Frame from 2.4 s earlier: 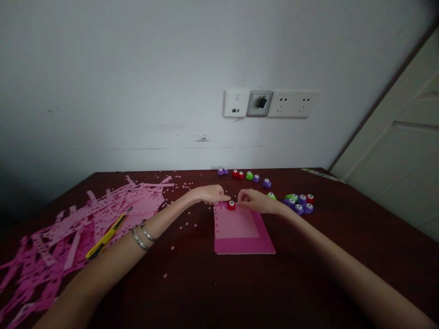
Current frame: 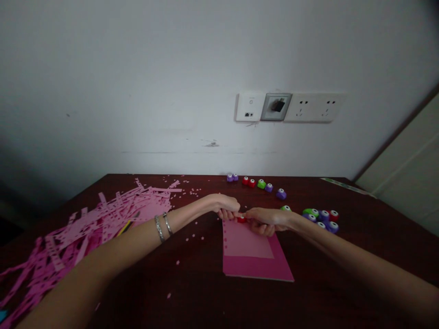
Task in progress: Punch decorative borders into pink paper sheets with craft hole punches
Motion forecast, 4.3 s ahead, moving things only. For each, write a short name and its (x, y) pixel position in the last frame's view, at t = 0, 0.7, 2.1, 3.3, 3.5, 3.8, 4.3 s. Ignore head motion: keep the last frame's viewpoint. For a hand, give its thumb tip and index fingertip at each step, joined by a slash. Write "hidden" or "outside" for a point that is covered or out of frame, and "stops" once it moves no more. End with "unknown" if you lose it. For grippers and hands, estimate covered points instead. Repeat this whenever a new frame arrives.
left hand: (238, 220)/(234, 215) (242, 221)/(232, 214) (240, 220)/(233, 217) (256, 276)/(246, 237) (255, 276)/(246, 238) unknown
right hand: (239, 215)/(256, 223) (241, 216)/(255, 224) (239, 215)/(254, 223) (246, 221)/(241, 217) stops

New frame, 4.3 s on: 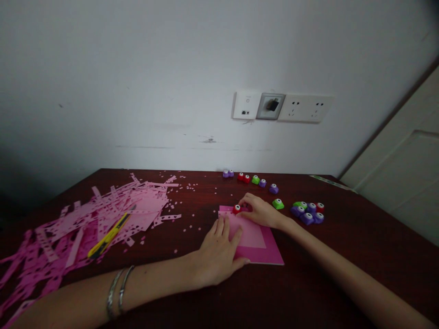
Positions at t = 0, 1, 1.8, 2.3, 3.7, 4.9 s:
red craft punch: (237, 209) (253, 198) (274, 204) (273, 205) (273, 205) hidden
purple craft punch: (274, 189) (274, 189) (274, 189) (274, 189) (249, 189) (245, 191)
left hand: (249, 262)/(241, 228) (249, 265)/(246, 236) (248, 258)/(249, 233) (239, 206)/(242, 201) (246, 193)/(248, 187) (245, 197)/(248, 187)
right hand: (240, 213)/(238, 208) (251, 200)/(253, 199) (273, 207)/(273, 206) (280, 188)/(277, 183) (253, 194)/(247, 191) (249, 195)/(245, 190)

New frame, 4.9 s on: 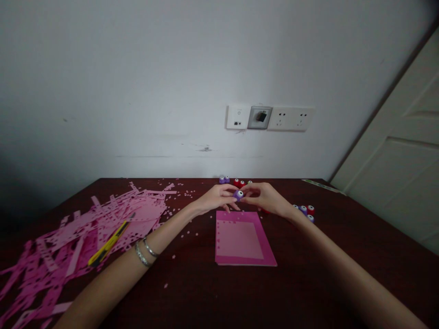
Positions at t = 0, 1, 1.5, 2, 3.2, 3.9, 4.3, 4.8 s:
purple craft punch: (239, 196) (238, 216) stops
left hand: (239, 201)/(242, 192) (238, 221)/(234, 219) (238, 220)/(233, 219) (227, 224)/(225, 217) (219, 224)/(216, 223) (219, 222)/(212, 222) (219, 219)/(211, 220) (219, 217)/(213, 219)
right hand: (242, 200)/(239, 196) (245, 218)/(241, 214) (242, 217)/(239, 214) (253, 222)/(250, 221) (250, 223)/(252, 226) (250, 222)/(253, 224) (250, 219)/(253, 222) (249, 216)/(252, 219)

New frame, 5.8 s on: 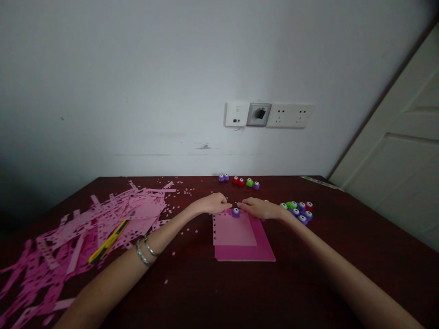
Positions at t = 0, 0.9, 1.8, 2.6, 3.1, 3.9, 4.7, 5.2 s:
purple craft punch: (235, 212) (236, 213) (236, 213) (236, 213) (236, 211) (237, 209) (259, 204) hidden
left hand: (231, 206)/(223, 213) (240, 212)/(232, 219) (237, 215)/(230, 213) (236, 215)/(230, 214) (236, 204)/(231, 211) (249, 272)/(248, 245) (248, 272)/(247, 242) (212, 187)/(213, 187)
right hand: (238, 204)/(247, 214) (236, 210)/(246, 216) (236, 211)/(247, 220) (237, 212)/(247, 220) (239, 205)/(241, 206) (239, 213)/(239, 208) (258, 206)/(263, 206) (254, 198)/(256, 194)

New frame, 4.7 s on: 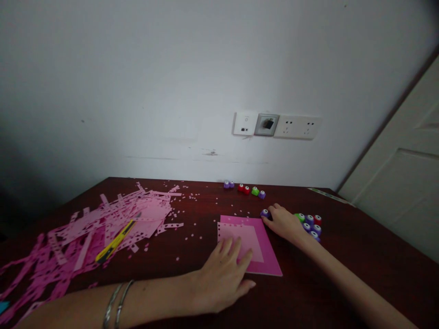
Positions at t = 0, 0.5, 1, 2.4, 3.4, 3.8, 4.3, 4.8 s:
purple craft punch: (226, 185) (226, 185) (227, 184) (237, 186) (241, 218) stops
left hand: (254, 284)/(253, 252) (218, 193)/(219, 193) (226, 187)/(226, 187) (235, 191)/(235, 187) (240, 223)/(238, 218) (240, 223)/(239, 219) (225, 225)/(222, 219) (221, 230)/(217, 224)
right hand: (264, 215)/(269, 216) (260, 207)/(261, 203) (235, 189)/(232, 192) (239, 190)/(238, 189) (245, 222)/(243, 218) (246, 223)/(243, 219) (258, 223)/(258, 224) (254, 232)/(255, 227)

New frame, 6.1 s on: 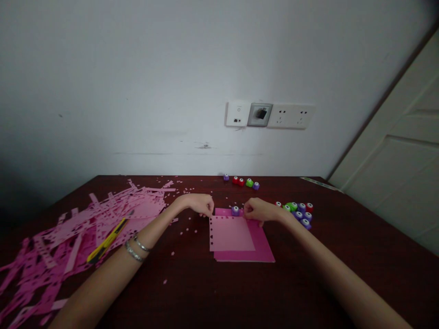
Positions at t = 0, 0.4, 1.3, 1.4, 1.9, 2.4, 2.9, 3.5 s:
left hand: (211, 217)/(208, 219) (210, 217)/(208, 218) (210, 214)/(207, 215) (210, 214)/(207, 215) (210, 213)/(206, 214) (209, 211)/(206, 212) (234, 205)/(225, 212) (237, 211)/(228, 212)
right hand: (249, 217)/(249, 220) (247, 216)/(250, 219) (244, 212)/(246, 215) (243, 211)/(246, 215) (243, 211)/(244, 214) (244, 209)/(245, 213) (238, 203)/(247, 216) (234, 206)/(246, 218)

